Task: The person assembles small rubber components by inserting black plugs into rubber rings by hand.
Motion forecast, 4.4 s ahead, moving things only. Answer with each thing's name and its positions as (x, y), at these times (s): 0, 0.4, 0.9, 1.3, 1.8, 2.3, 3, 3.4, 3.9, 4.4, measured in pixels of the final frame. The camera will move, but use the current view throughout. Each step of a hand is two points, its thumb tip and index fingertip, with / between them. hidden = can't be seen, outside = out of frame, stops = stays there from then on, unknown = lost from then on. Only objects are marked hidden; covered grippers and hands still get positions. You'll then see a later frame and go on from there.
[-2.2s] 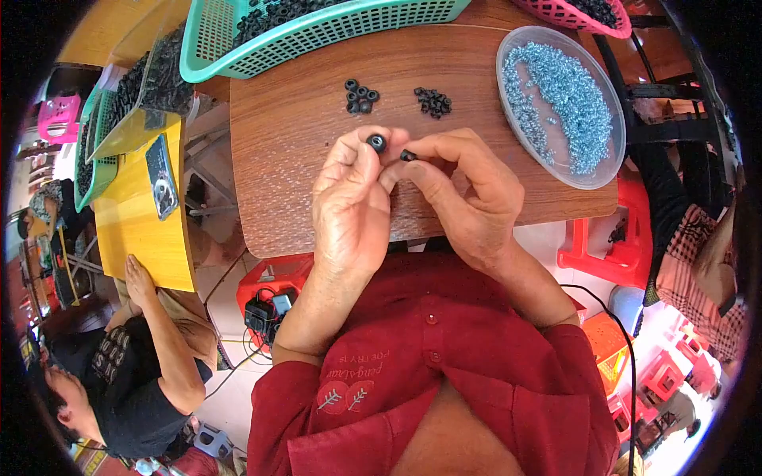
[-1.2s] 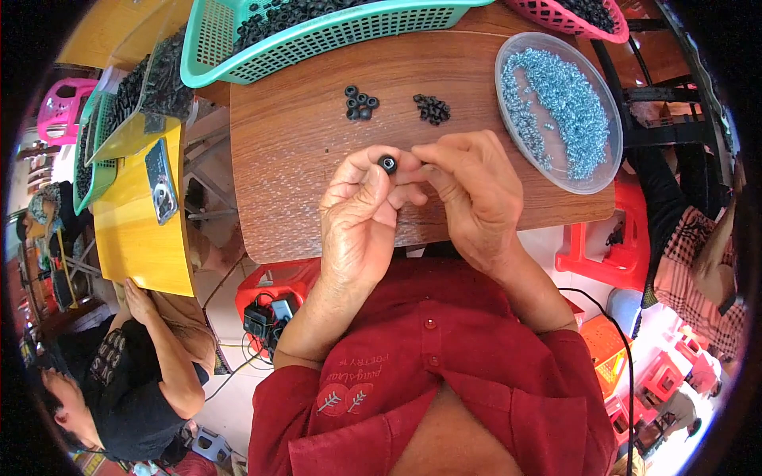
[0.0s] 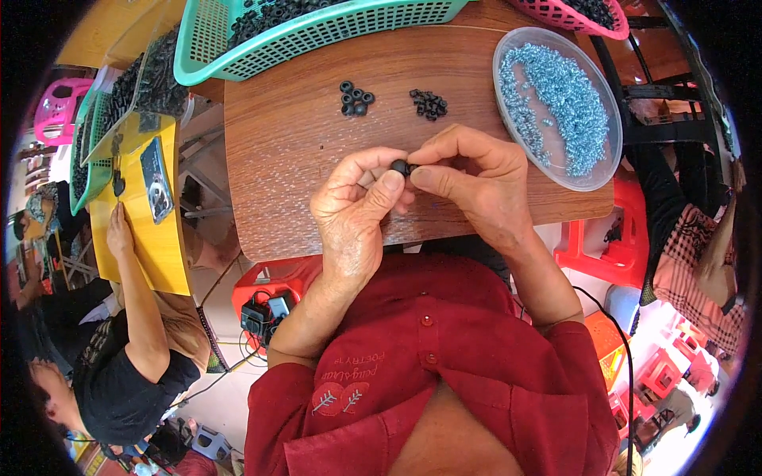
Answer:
black rubber ring: (399, 168) (401, 173) (400, 178) (401, 180) (410, 184) (409, 152) hidden hidden hidden hidden
left hand: (397, 176)/(398, 156) (395, 180)/(397, 163) (392, 180)/(397, 167) (394, 181)/(400, 171) (406, 188)/(408, 178) (403, 156)/(388, 135) (320, 128)/(313, 114) outside (332, 13)/outside (301, 27)/(308, 4)
right hand: (420, 177)/(417, 164) (419, 187)/(418, 173) (418, 193)/(415, 180) (419, 187)/(418, 178) (416, 199)/(406, 177) (420, 167)/(392, 135) outside outside outside (433, 70)/(422, 46)

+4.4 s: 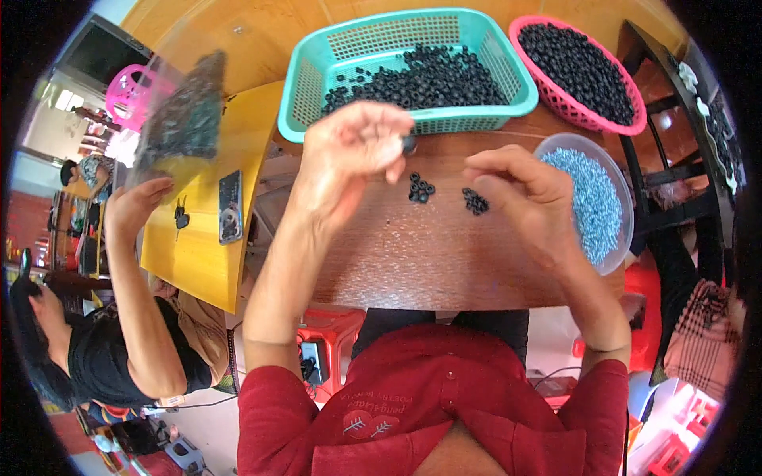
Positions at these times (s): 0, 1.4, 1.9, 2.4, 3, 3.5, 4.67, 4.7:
black rubber ring: (408, 144) (428, 236) (440, 243) (442, 267) (428, 261) (424, 254) stops
left hand: (402, 145)/(404, 121) (420, 233)/(433, 230) (427, 240)/(441, 243) (436, 262)/(444, 262) (421, 259)/(430, 255) (414, 256)/(425, 248) (422, 248)/(427, 247) (422, 249)/(427, 248)
right hand: (479, 184)/(474, 166) (448, 252)/(441, 240) (452, 253)/(450, 240) (449, 276)/(443, 251) (482, 239)/(481, 220) (476, 219)/(480, 213) (576, 229)/(574, 223) (574, 229)/(573, 223)

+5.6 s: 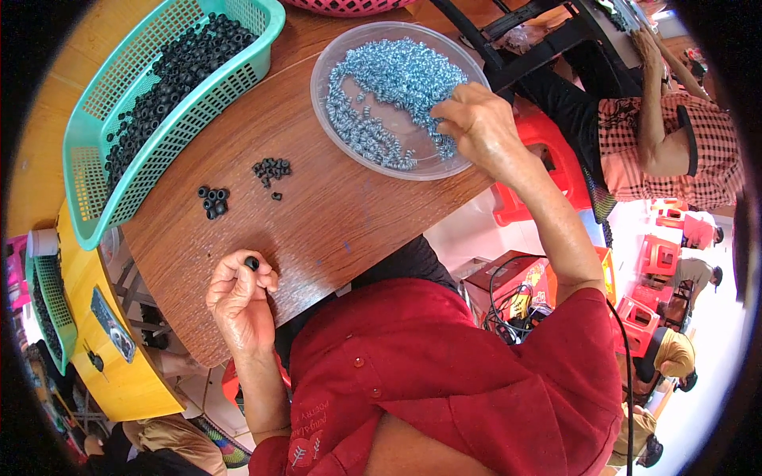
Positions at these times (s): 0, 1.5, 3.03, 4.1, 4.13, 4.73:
black rubber ring: (251, 263) (254, 262) (285, 261) (247, 273) stops
small black plug: (276, 196) (276, 196) (276, 196) (274, 198) (274, 197) (266, 209)
small silvery-blue spring: hidden hidden (289, 268) (248, 272) stops
left hand: (241, 269)/(249, 260) (247, 267)/(252, 257) (272, 271)/(281, 251) (228, 278)/(244, 264) (228, 278)/(244, 263) (237, 282)/(242, 260)
right hand: (445, 127)/(439, 114) (416, 140)/(407, 134) (309, 275)/(297, 265) (285, 208)/(277, 200) (284, 206)/(277, 199) (271, 221)/(276, 220)

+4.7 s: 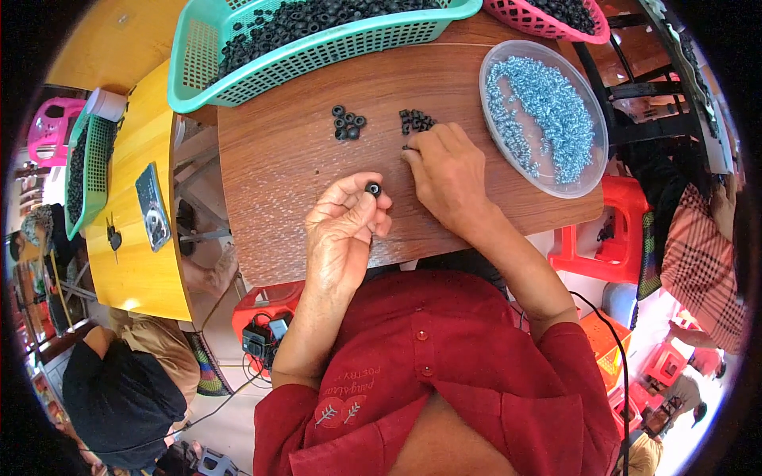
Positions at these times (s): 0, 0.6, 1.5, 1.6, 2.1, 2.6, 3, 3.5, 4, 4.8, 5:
black rubber ring: (373, 189) (390, 189) (406, 189) (408, 192) (417, 208) (412, 197) (413, 197) (415, 201) (416, 208) (402, 195) (405, 197)
small black plug: (406, 148) (404, 190) (410, 193) (414, 195) hidden hidden hidden hidden hidden hidden hidden
left hand: (364, 195)/(372, 179) (389, 199)/(386, 179) (404, 198)/(400, 180) (406, 200)/(400, 182) (418, 217)/(413, 201) (412, 204)/(390, 174) (407, 200)/(374, 161) (413, 201)/(387, 163) (411, 208)/(392, 172) (392, 210)/(380, 175) (399, 213)/(383, 185)
right hand: (413, 158)/(421, 158) (411, 199)/(414, 184) (424, 198)/(421, 186) (424, 202)/(422, 186) (428, 221)/(417, 198) (421, 211)/(399, 172) (427, 215)/(404, 190) (422, 219)/(407, 203) (415, 223)/(413, 207) (413, 205)/(395, 186) (416, 206)/(397, 189)

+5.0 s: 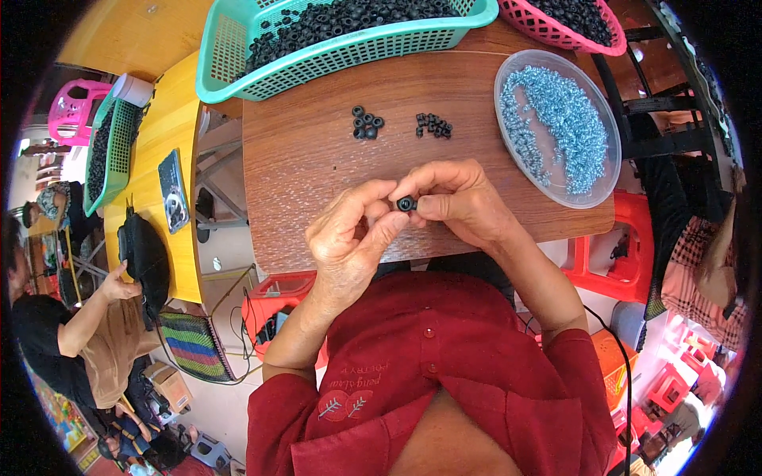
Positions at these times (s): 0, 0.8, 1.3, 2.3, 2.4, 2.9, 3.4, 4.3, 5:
black rubber ring: (406, 203) (407, 201) (397, 194) (392, 164) (393, 165) (393, 167) (402, 177) (415, 187) (430, 197)
small silvery-blue spring: hidden hidden (404, 161) (405, 70) (406, 77) (408, 117) (410, 172) hidden (437, 196)
left hand: (400, 218)/(386, 191) (404, 217)/(398, 195) (403, 207)/(392, 189) (392, 171)/(390, 159) (393, 170)/(392, 159) (395, 173)/(393, 161) (404, 189)/(400, 169) (416, 199)/(415, 179) (429, 201)/(428, 186)
right hand: (416, 214)/(399, 196) (417, 205)/(400, 183) (411, 199)/(403, 179) (426, 94)/(423, 80) (415, 83)/(411, 72) (413, 99)/(415, 95) (418, 173)/(417, 168) (427, 185)/(430, 183) (557, 169)/(560, 163)

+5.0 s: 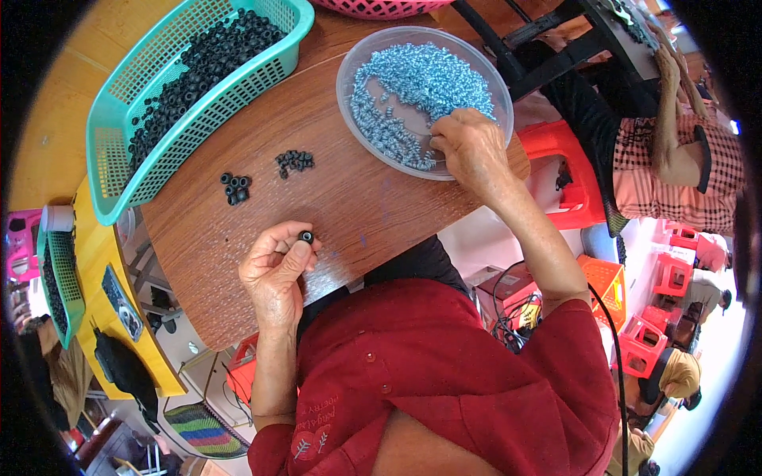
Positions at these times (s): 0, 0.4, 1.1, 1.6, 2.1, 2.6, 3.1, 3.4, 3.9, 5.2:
black rubber ring: (306, 237) (304, 235) (286, 242) (281, 240) (278, 230) (272, 233) (274, 233) (282, 234) (281, 236) (293, 249)
small black plug: hidden hidden hidden hidden (290, 223) (281, 235) (287, 231) (289, 230) (294, 225) (298, 248)
small silvery-blue spring: (307, 237) (304, 236) (281, 243) (276, 242) (273, 231) (267, 234) (269, 236) (279, 235) (278, 236) hidden
left hand: (305, 242)/(301, 227) (301, 243)/(298, 226) (286, 248)/(283, 232) (280, 249)/(278, 232) (276, 238)/(275, 221) (270, 242)/(266, 223) (273, 242)/(270, 224) (282, 242)/(276, 225) (280, 243)/(276, 225) (293, 255)/(290, 240)
right hand: (439, 143)/(440, 136) (431, 140)/(430, 131) (320, 183)/(315, 176) (317, 177)/(314, 171) (300, 228)/(303, 221) (293, 245)/(291, 236) (295, 235)/(283, 226) (296, 233)/(285, 224) (298, 230)/(289, 223) (309, 248)/(299, 240)

